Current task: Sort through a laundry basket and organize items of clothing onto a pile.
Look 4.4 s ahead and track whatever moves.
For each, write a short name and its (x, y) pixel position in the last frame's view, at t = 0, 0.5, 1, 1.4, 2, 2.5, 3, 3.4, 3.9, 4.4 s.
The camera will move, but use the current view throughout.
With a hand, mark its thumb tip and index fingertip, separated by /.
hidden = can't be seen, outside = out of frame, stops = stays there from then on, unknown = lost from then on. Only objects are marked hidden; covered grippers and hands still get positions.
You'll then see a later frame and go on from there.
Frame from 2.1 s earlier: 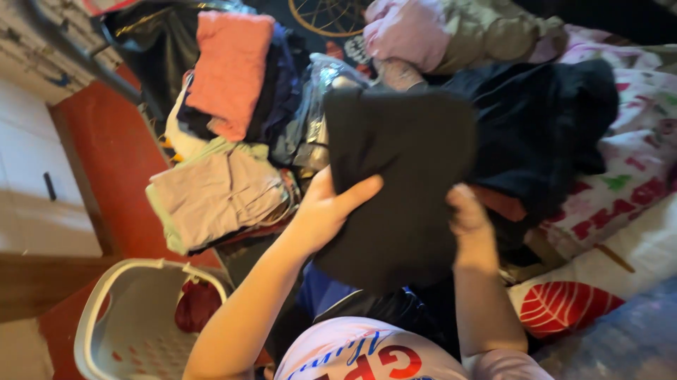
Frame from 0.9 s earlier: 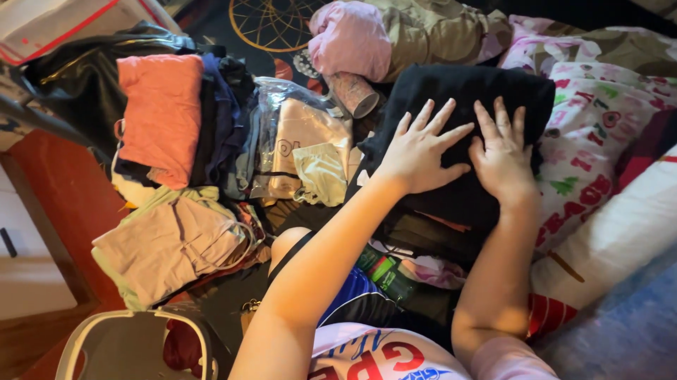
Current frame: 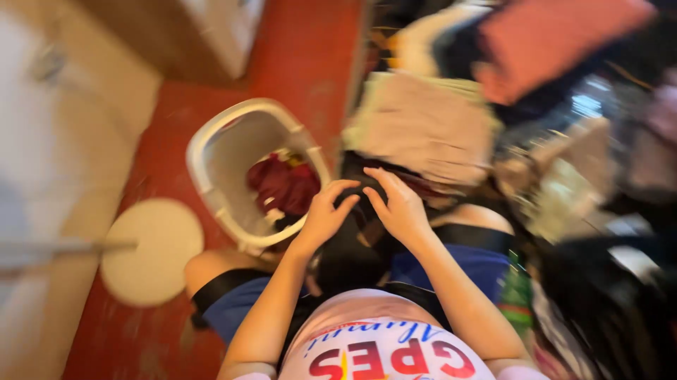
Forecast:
maroon top: (282, 185) (282, 185) (282, 185) (264, 178) (263, 171) (255, 161) (216, 169) (288, 257) (379, 243) (384, 234)
red lace camisole: hidden (295, 181) (295, 181) (295, 181) (295, 181) (291, 172) (283, 155) (360, 255) (381, 246) (406, 235)
black strappy top: hidden (303, 226) (303, 226) (303, 226) (303, 226) (298, 203) (271, 211) hidden hidden hidden
mustard yellow garment: hidden (289, 172) (289, 172) (289, 172) (289, 172) (318, 203) (302, 190) hidden hidden hidden
left hand: (356, 199)/(355, 184) (275, 211)/(275, 210) (274, 219)/(278, 227) (289, 212)/(275, 221) (304, 204)/(306, 209) (284, 190)/(286, 189) (251, 188)/(247, 170) (286, 279)/(299, 229) (349, 246)/(363, 227) (358, 234)/(354, 210)
right hand: (368, 191)/(370, 171) (297, 194)/(288, 179) (305, 192)/(295, 186) (307, 185)/(298, 181) (308, 184)/(298, 180) (311, 181)/(299, 174) (321, 169)/(316, 166) (366, 176)/(331, 181) (431, 225)/(427, 212) (430, 249)/(430, 206)

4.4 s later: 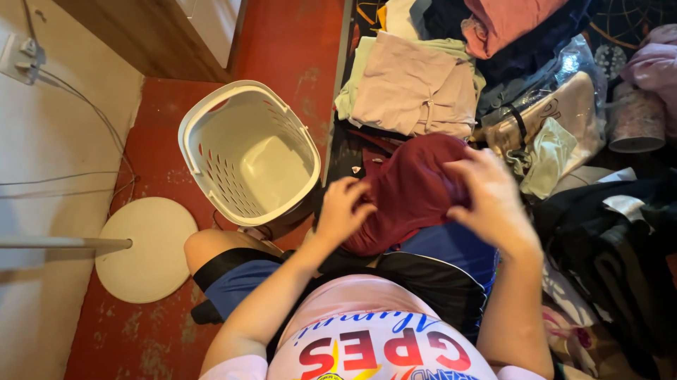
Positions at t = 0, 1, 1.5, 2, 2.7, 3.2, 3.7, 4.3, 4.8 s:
maroon top: (410, 190) (364, 193) (342, 212) (384, 204) (491, 147) (640, 169) outside outside outside
left hand: (370, 209)/(364, 183) (338, 195)/(352, 190) (309, 188)/(323, 176) (364, 152)/(369, 140) (417, 151)/(395, 115) (454, 207)/(459, 208) (529, 218)/(541, 151) (512, 152)/(532, 146) outside
right hand: (451, 213)/(451, 165) (464, 145)/(451, 116) (492, 184)/(472, 172) (402, 197)/(407, 148) (471, 167)/(496, 138) (624, 184)/(639, 159) (658, 198)/(650, 166) (629, 217)/(622, 191) outside

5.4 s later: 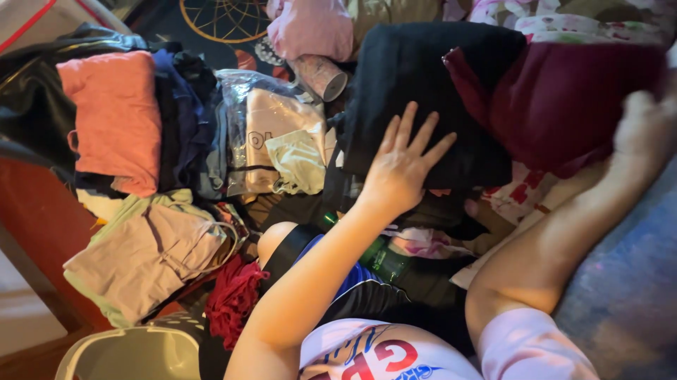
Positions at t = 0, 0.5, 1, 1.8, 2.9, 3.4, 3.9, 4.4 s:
maroon top: (571, 103) (539, 119) (551, 114) hidden hidden hidden hidden hidden
red lace camisole: (235, 296) (235, 296) (235, 296) (235, 296) (211, 328) (187, 343) outside outside
left hand: (422, 172)/(455, 132) (417, 183)/(455, 134) (434, 190)/(453, 132) (199, 304)/(178, 281) (207, 327)/(202, 304) outside outside outside
right hand: (635, 98)/(659, 58) (600, 110)/(612, 92) (491, 113)/(512, 82) (227, 261)/(213, 235) (157, 348)/(166, 362) (180, 248)/(165, 240) outside (148, 332)/(123, 337)

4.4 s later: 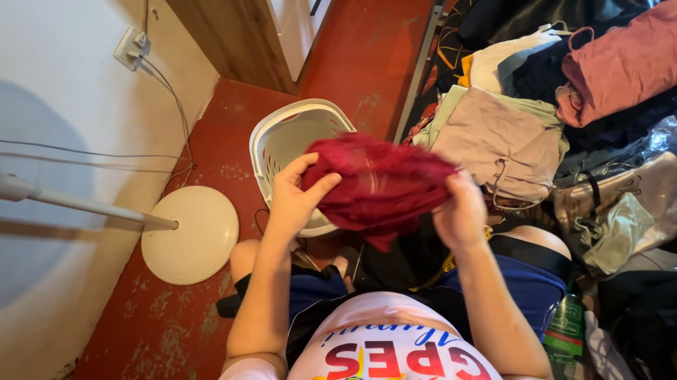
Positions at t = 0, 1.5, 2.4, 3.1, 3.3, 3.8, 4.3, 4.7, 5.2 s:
red lace camisole: (379, 188) (348, 207) (371, 207) (370, 215) (374, 211) (379, 217) (389, 220) (392, 209) (358, 217)
left hand: (333, 176)/(329, 154) (322, 212)/(323, 153) (271, 186)/(286, 178) (284, 155)/(287, 141) (278, 166)/(277, 143) (299, 173)/(290, 163) (430, 216)/(427, 146) (370, 231)/(368, 236) (332, 41)/(351, 42)
right hand: (452, 175)/(437, 155) (516, 153)/(504, 159) (638, 198)/(673, 180) (608, 204)/(627, 189) (611, 187)/(635, 181) (539, 182)/(559, 170) (450, 204)/(470, 176) (438, 134)/(438, 106) (372, 227)/(351, 223)

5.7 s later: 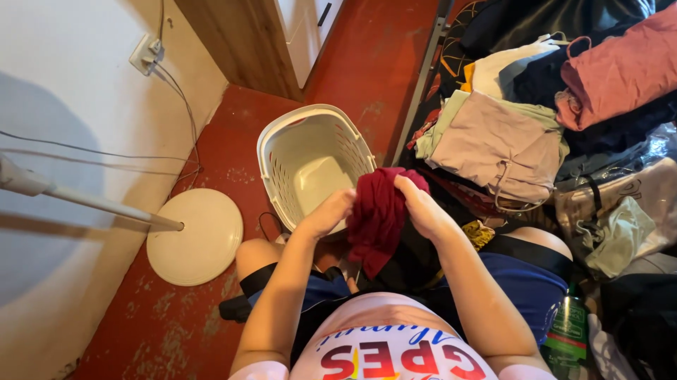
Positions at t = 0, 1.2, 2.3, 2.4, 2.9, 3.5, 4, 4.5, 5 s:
red lace camisole: (381, 211) (433, 215) (657, 231) (618, 274) (561, 281) (560, 269) outside outside outside
left hand: (353, 191)/(359, 201) (295, 195)/(296, 181) (584, 249)/(589, 213) (521, 279)/(530, 259) (544, 287)/(557, 256) (524, 261)/(531, 219) (657, 278)/outside outside outside
right hand: (400, 181)/(386, 180) (580, 229)/(548, 206) (658, 242)/(667, 224) (655, 291)/(624, 262) (541, 316)/(536, 298) (549, 276)/(541, 270) outside outside outside

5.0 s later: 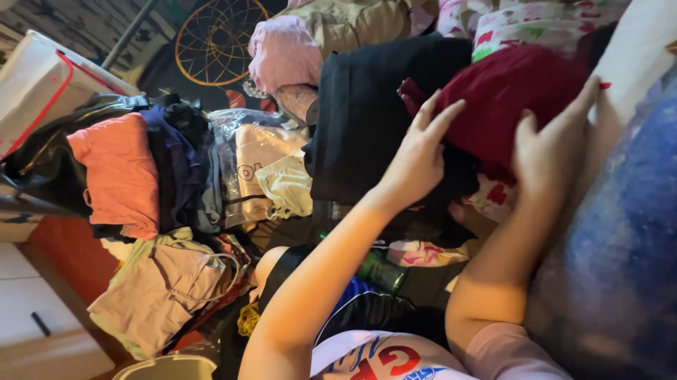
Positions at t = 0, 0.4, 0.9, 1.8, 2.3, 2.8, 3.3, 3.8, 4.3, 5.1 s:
red lace camisole: (513, 100) (522, 92) (443, 125) hidden hidden hidden hidden hidden hidden hidden
black strappy top: hidden hidden hidden (269, 342) (228, 354) outside outside outside outside outside
left hand: (435, 149)/(462, 99) (461, 165)/(461, 139) (300, 262)/(299, 236) (267, 361)/(233, 371) outside outside outside outside outside outside
right hand: (525, 112)/(602, 77) (476, 125)/(504, 94) (287, 228)/(279, 201) (269, 322)/(259, 321) (208, 301)/(202, 301) (164, 311)/(165, 312) outside outside (68, 370)/(55, 377) (242, 330)/(232, 332)

